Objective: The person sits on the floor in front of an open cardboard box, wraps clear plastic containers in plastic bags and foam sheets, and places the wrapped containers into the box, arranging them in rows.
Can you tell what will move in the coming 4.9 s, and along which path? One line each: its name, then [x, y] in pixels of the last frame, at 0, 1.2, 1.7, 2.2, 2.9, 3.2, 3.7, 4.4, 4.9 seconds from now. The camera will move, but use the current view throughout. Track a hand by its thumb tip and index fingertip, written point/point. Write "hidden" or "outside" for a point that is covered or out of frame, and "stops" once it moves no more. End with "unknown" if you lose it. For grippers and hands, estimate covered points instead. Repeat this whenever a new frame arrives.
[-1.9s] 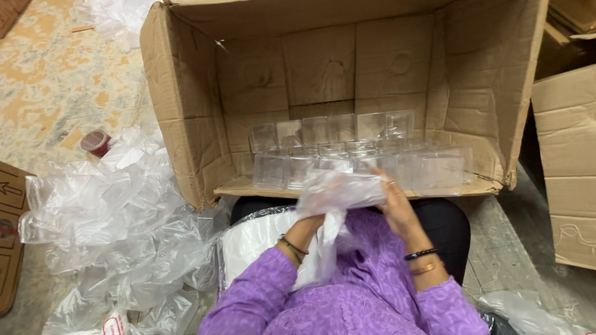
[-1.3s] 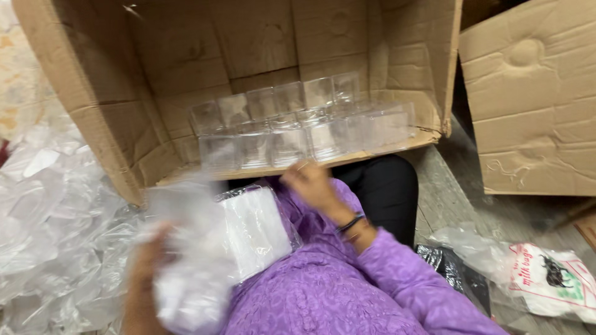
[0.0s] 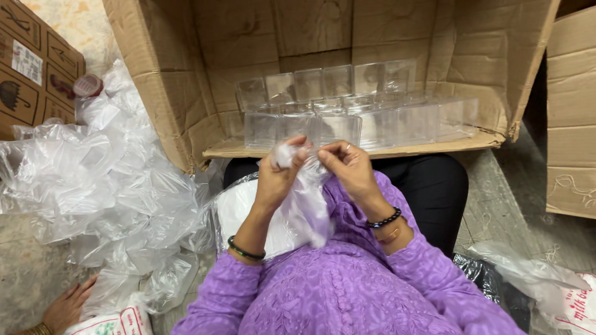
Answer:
bunch of thin plastic bags: [305, 195] [320, 184] [296, 225] [173, 269] [159, 257] [219, 211] [229, 199] [235, 194] [234, 193]
clear plastic container: [335, 133] [334, 139] [318, 181] [161, 224] hidden hidden hidden hidden hidden
clear plastic container: [251, 93] [251, 93] [251, 93] [251, 93] [251, 93] [251, 93] [260, 107] [239, 125] [250, 142]
clear plastic container: [279, 89] [279, 89] [279, 89] [279, 89] [284, 73] [305, 131] [304, 141] [304, 141] hidden
thin clear plastic bag: hidden [331, 151] [315, 188] [162, 229] hidden hidden hidden hidden hidden
left hand: [301, 154]/[302, 142] [314, 122]/[318, 123] [310, 178]/[317, 174] [144, 214]/[149, 212] [150, 218]/[137, 224] [216, 168]/[212, 165] [250, 160]/[247, 160] [259, 159]/[245, 140] [275, 165]/[261, 148]
right hand: [319, 159]/[319, 152] [361, 125]/[363, 129] [343, 152]/[343, 155] [296, 124]/[300, 121] [284, 86]/[290, 44] [301, 151]/[301, 111] [256, 112]/[255, 87] [275, 143]/[276, 123] [248, 146]/[246, 142]

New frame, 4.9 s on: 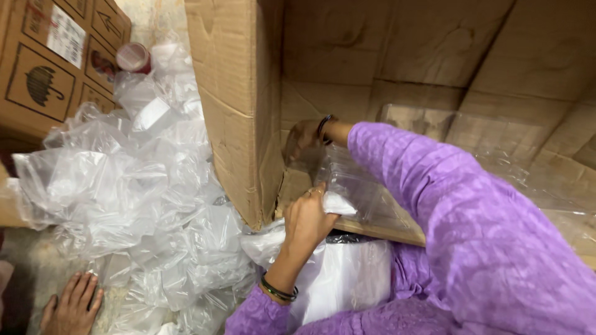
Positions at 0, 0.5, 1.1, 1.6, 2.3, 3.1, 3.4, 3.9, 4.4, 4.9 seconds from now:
bunch of thin plastic bags: [284, 233] [303, 237] [282, 233] [285, 241] [289, 243] [288, 234] [285, 237] [280, 245] [277, 239] [276, 239]
clear plastic container: [300, 156] [359, 159] [346, 201] [342, 203] [337, 199] [331, 194] [329, 195] [324, 201] [321, 196] [318, 198]
clear plastic container: [402, 118] [397, 119] [392, 119] [417, 116] [408, 223] stops
clear plastic container: [438, 124] hidden hidden hidden [430, 124] [474, 220] [456, 230] stops
clear plastic container: [475, 131] [475, 131] [475, 131] [475, 131] [475, 131] [475, 131] [475, 131] [458, 124] [518, 230] [502, 237]
left hand: [337, 210]/[323, 184] [326, 191]/[322, 180] [340, 214]/[320, 180] [338, 213]/[316, 174] [333, 212]/[310, 175] [327, 202]/[306, 176] [323, 206]/[302, 179] [316, 212]/[296, 184] [313, 203]/[294, 180] [308, 207]/[287, 184]
right hand: [295, 160]/[293, 152] [365, 162]/[350, 116] [385, 124]/[401, 105] [412, 132]/[441, 101] [411, 128]/[426, 112] [462, 225]/[481, 181] [438, 223]/[443, 186] [443, 141]/[454, 117] [491, 239]/[490, 189] [475, 229]/[453, 179]

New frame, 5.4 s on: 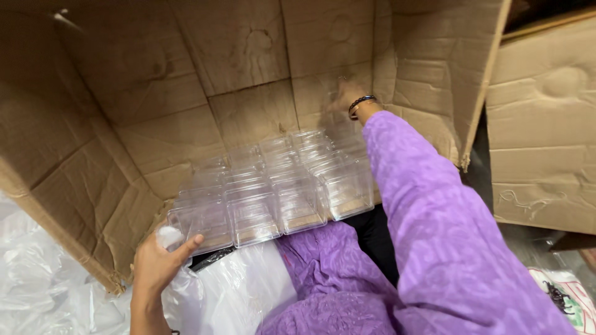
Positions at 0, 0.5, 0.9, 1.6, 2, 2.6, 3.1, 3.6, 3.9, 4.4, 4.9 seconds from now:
bunch of thin plastic bags: [179, 284] [178, 272] [230, 301] [250, 295] [251, 294] [253, 293] outside [197, 234] [208, 306] [227, 327] outside
clear plastic container: [203, 226] [200, 211] [204, 230] [204, 230] [204, 230] [204, 230] [204, 230] [204, 206] [144, 305] [236, 289] [90, 305]
clear plastic container: [341, 107] [390, 176] [353, 202] stops
thin clear plastic bag: hidden hidden hidden hidden hidden hidden [231, 295] [207, 206] [180, 279] [237, 278] [100, 296]
left hand: [200, 238]/[180, 227] [197, 219]/[173, 207] [165, 251]/[185, 225] [235, 254]/[230, 249] [230, 254]/[224, 250] [224, 250]/[229, 262] [185, 287]/[190, 283] [177, 184]/[179, 179] [178, 245]/[182, 234] [210, 263]/[235, 259] [66, 306]/[97, 304]
right hand: [326, 107]/[341, 73] [374, 180]/[398, 143] [281, 243]/[276, 206] [258, 243]/[252, 236] [253, 247]/[248, 246] [249, 245]/[247, 248] [260, 244]/[257, 239] [227, 182]/[231, 181] [233, 232]/[234, 234] [226, 241]/[218, 247] [256, 252]/[255, 243]

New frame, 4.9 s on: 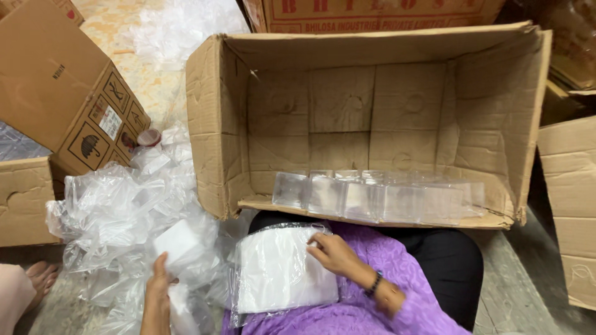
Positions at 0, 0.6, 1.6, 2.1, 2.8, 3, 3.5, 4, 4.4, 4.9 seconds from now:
bunch of thin plastic bags: [184, 307] [215, 283] [301, 272] [302, 269] [299, 277] [246, 302] [282, 245] [247, 318] [209, 299] [261, 260]
clear plastic container: [326, 195] [326, 195] [326, 195] [326, 195] [326, 195] [326, 195] [319, 200] [287, 258] [210, 226] hidden
thin clear plastic bag: hidden hidden hidden hidden hidden [303, 263] [313, 206] [288, 263] [210, 234] hidden
left hand: [165, 244]/[177, 259] [206, 238]/[209, 226] [298, 229]/[293, 228] [299, 226]/[297, 224] [301, 233]/[304, 239] [277, 245]/[283, 251] [296, 194]/[297, 195] [268, 252]/[275, 249] [187, 234]/[194, 228] [234, 223]/[238, 212]
right hand: [309, 250]/[310, 246] [332, 240]/[333, 231] [305, 239]/[306, 229] [312, 222]/[309, 221] [322, 224]/[320, 228] [335, 238]/[331, 235] [339, 191]/[340, 195] [308, 229]/[306, 234] [295, 242]/[299, 242] [283, 234]/[280, 223]

